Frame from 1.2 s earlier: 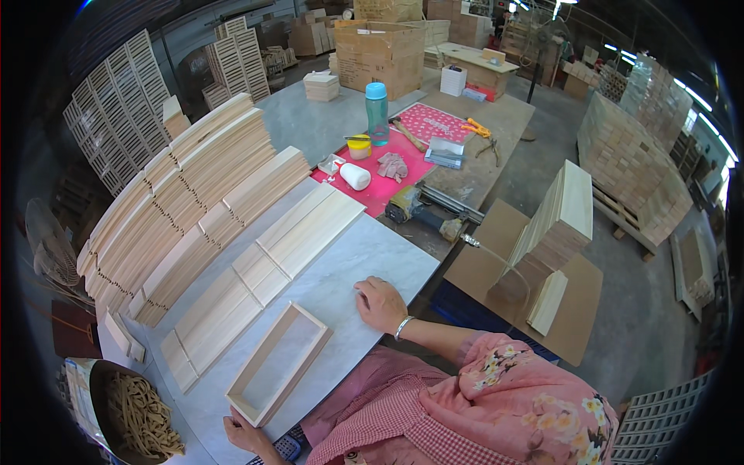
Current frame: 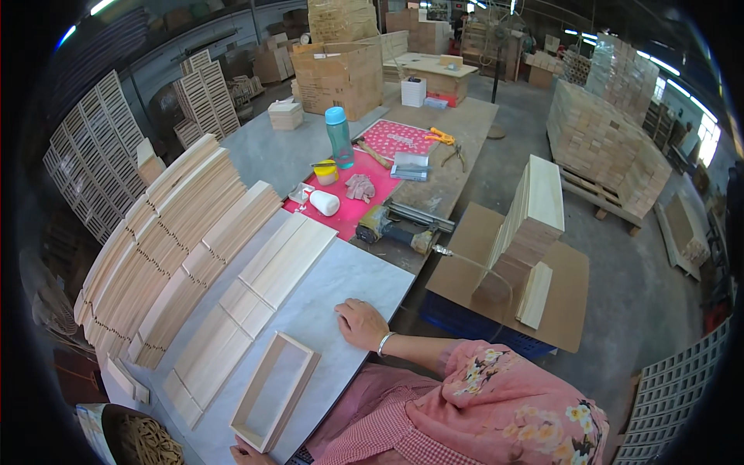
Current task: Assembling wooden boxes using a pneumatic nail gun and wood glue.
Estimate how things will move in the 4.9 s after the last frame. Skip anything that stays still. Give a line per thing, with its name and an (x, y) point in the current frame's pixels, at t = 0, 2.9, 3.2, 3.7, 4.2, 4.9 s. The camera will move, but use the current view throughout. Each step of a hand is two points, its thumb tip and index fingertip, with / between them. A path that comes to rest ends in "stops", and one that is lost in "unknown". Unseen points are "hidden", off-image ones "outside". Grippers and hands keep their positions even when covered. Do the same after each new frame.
rectangular wooden box frame: (276, 392) (276, 392) (276, 392) (276, 392) (274, 393) (256, 371)
left hand: (232, 433)/(246, 440) (234, 440)/(250, 454) (234, 439)/(250, 453) (238, 437)/(244, 445) (264, 445)/(254, 440) (242, 437)/(224, 422)

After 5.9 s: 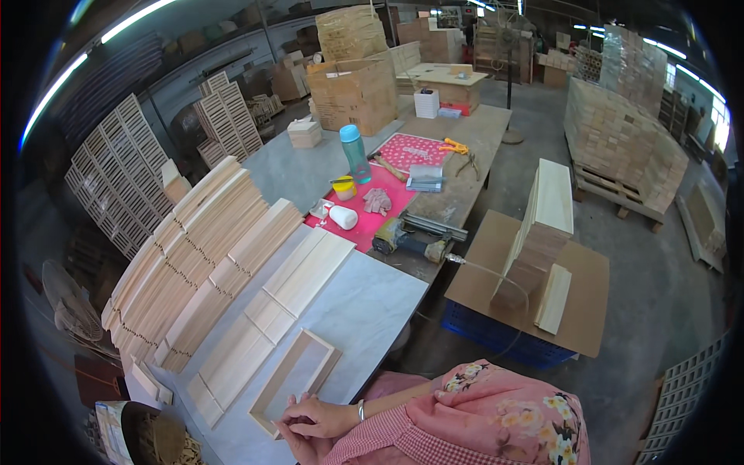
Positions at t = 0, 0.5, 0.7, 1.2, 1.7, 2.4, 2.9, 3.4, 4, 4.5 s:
left hand: (276, 419)/(292, 397) (275, 420)/(300, 398) (278, 420)/(305, 400) (285, 421)/(311, 398) (300, 438)/(313, 417) (304, 407)/(328, 387) (306, 420)/(320, 400) (304, 424)/(320, 401) (308, 432)/(320, 407) (311, 430)/(325, 409)
right hand: (293, 429)/(287, 427) (296, 430)/(293, 429) (300, 430)/(300, 429) (305, 431)/(307, 428) (323, 421)/(323, 419) (330, 412)/(327, 405) (343, 418)/(350, 412) (344, 422)/(354, 419) (343, 427)/(351, 427) (346, 430)/(354, 429)

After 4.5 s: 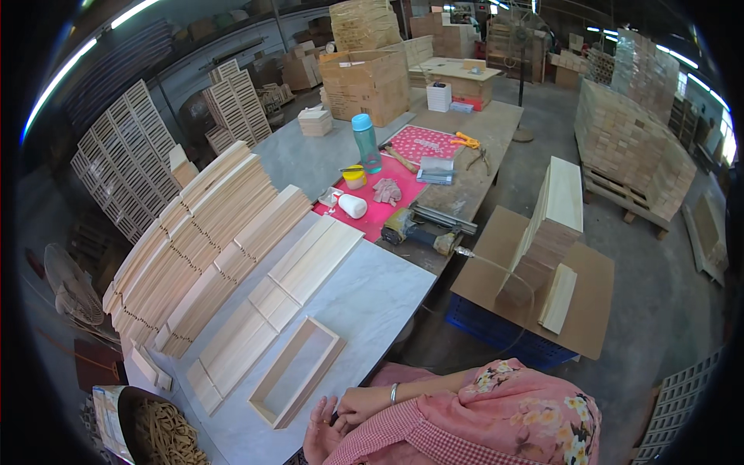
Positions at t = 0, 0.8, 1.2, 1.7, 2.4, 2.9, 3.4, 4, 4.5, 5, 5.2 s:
white glue bottle with red nozzle: (351, 205) (351, 205) (351, 205) (351, 205) (356, 196) (353, 181) (307, 352) (289, 383) (272, 370) (288, 348) (301, 335)
left hand: (311, 420)/(326, 398) (311, 430)/(319, 404) (325, 443)/(331, 416) (308, 444)/(308, 420) (333, 387)/(317, 366) (335, 376)/(319, 358) (349, 380)/(327, 368) (357, 380)/(338, 371) stops
right hand: (346, 421)/(355, 419) (349, 422)/(355, 424) (357, 441)/(356, 441) (350, 393)/(347, 390) (354, 207)/(368, 194) (356, 186)/(367, 184) (305, 350)/(300, 330) (290, 390)/(274, 366) (272, 380)/(260, 354) (287, 356)/(278, 332) (299, 342)/(292, 317)

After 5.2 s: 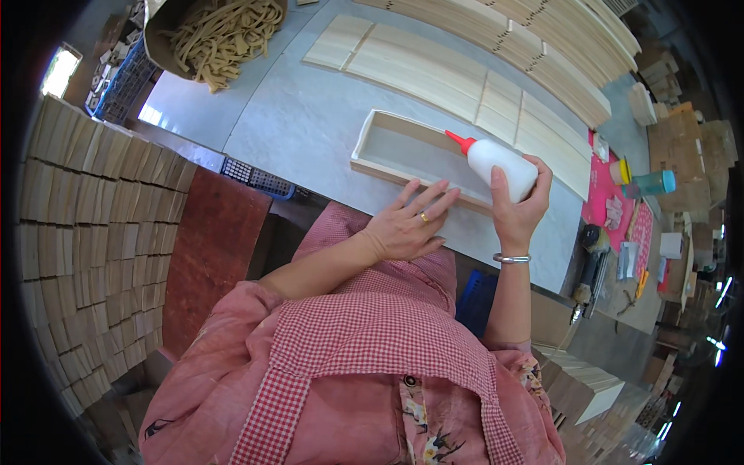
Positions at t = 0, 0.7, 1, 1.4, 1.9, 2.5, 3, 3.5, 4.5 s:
white glue bottle with red nozzle: (500, 169) (550, 206) (551, 214) (550, 245) (453, 210) (459, 210) (519, 245) (544, 260) (601, 182)
left hand: (442, 240)/(446, 211) (438, 238)/(439, 214) (439, 238)/(440, 212) (438, 237)/(440, 211) (434, 238)/(441, 221) (439, 241)/(443, 220) (439, 236)/(444, 214) (434, 236)/(439, 214) (410, 245)/(421, 220)
right hand: (496, 172)/(526, 158) (547, 208)/(573, 203) (549, 216)/(576, 212) (548, 248)/(575, 240) (455, 220)/(485, 199) (453, 217)/(488, 196) (515, 249)/(545, 240) (545, 263)/(569, 259) (613, 189)/(610, 200)

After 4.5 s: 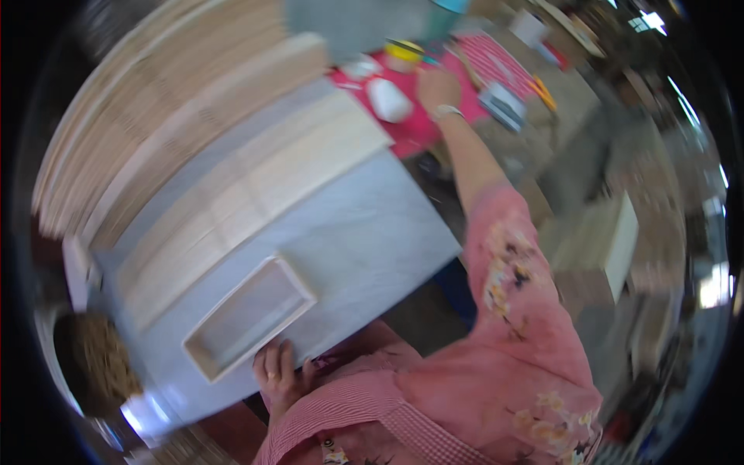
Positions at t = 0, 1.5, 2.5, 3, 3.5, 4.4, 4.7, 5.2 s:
rectangular wooden box frame: (249, 319) (249, 319) (262, 334) (258, 338) (266, 333) (263, 331) (263, 336) (255, 333)
thin wooden base panel: (621, 244) (612, 134) (223, 340) (226, 337) (244, 313) (243, 319) (244, 317) (240, 327)
yellow pneumatic nail gun: (439, 174) (439, 174) (439, 174) (439, 174) (439, 174) (439, 174) (439, 174) (453, 157)
left hand: (311, 365)/(293, 348) (309, 354)/(294, 343) (223, 376)/(211, 370) (221, 377)/(210, 372) (219, 379)/(210, 374) (217, 379)/(211, 377) (217, 386)/(204, 378) (292, 318)/(261, 306)
right hand: (412, 78)/(424, 86) (594, 165)/(611, 154) (269, 324)/(214, 304) (275, 320)/(225, 302) (264, 293)/(242, 276) (327, 290)/(331, 288) (329, 289)/(332, 286) (454, 173)/(464, 154)

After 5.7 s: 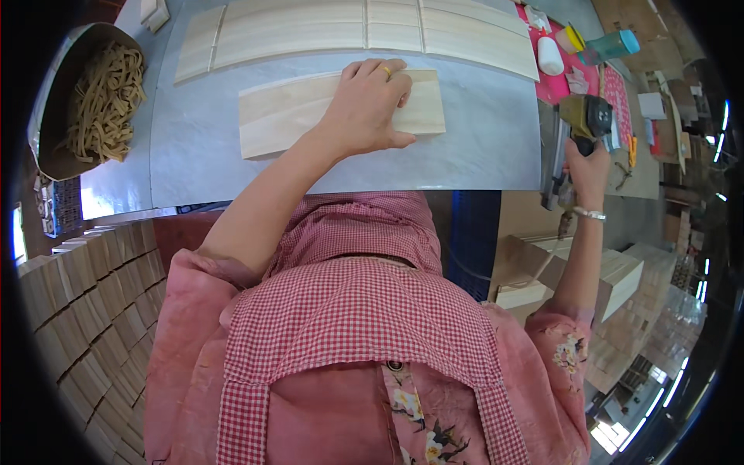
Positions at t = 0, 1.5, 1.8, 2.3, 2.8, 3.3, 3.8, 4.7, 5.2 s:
rectangular wooden box frame: (342, 134) (339, 139) (380, 125) (390, 123) (375, 122) (410, 102) (400, 103) (353, 132) (356, 139)
thin wooden base panel: (342, 112) (333, 109) (376, 110) (391, 107) (380, 102) (420, 82) (411, 85) (377, 112) (375, 114)
yellow pneumatic nail gun: (579, 134) (526, 169) (503, 165) (493, 158) (493, 145) (460, 145) (452, 143) (521, 162) (501, 225)
left hand: (403, 130)/(394, 102) (286, 136)/(278, 101) (332, 140)/(326, 100) (347, 139)/(339, 98) (325, 146)/(318, 110) (357, 143)/(348, 96) (356, 137)/(346, 97) (373, 207)/(371, 172) (290, 68)/(285, 65)
right hand: (566, 143)/(573, 146) (512, 185)/(520, 183) (494, 186)/(501, 181) (485, 179)/(493, 175) (482, 178)/(492, 163) (457, 180)/(465, 151) (442, 174)/(458, 147) (513, 192)/(525, 169) (498, 247)/(509, 222)

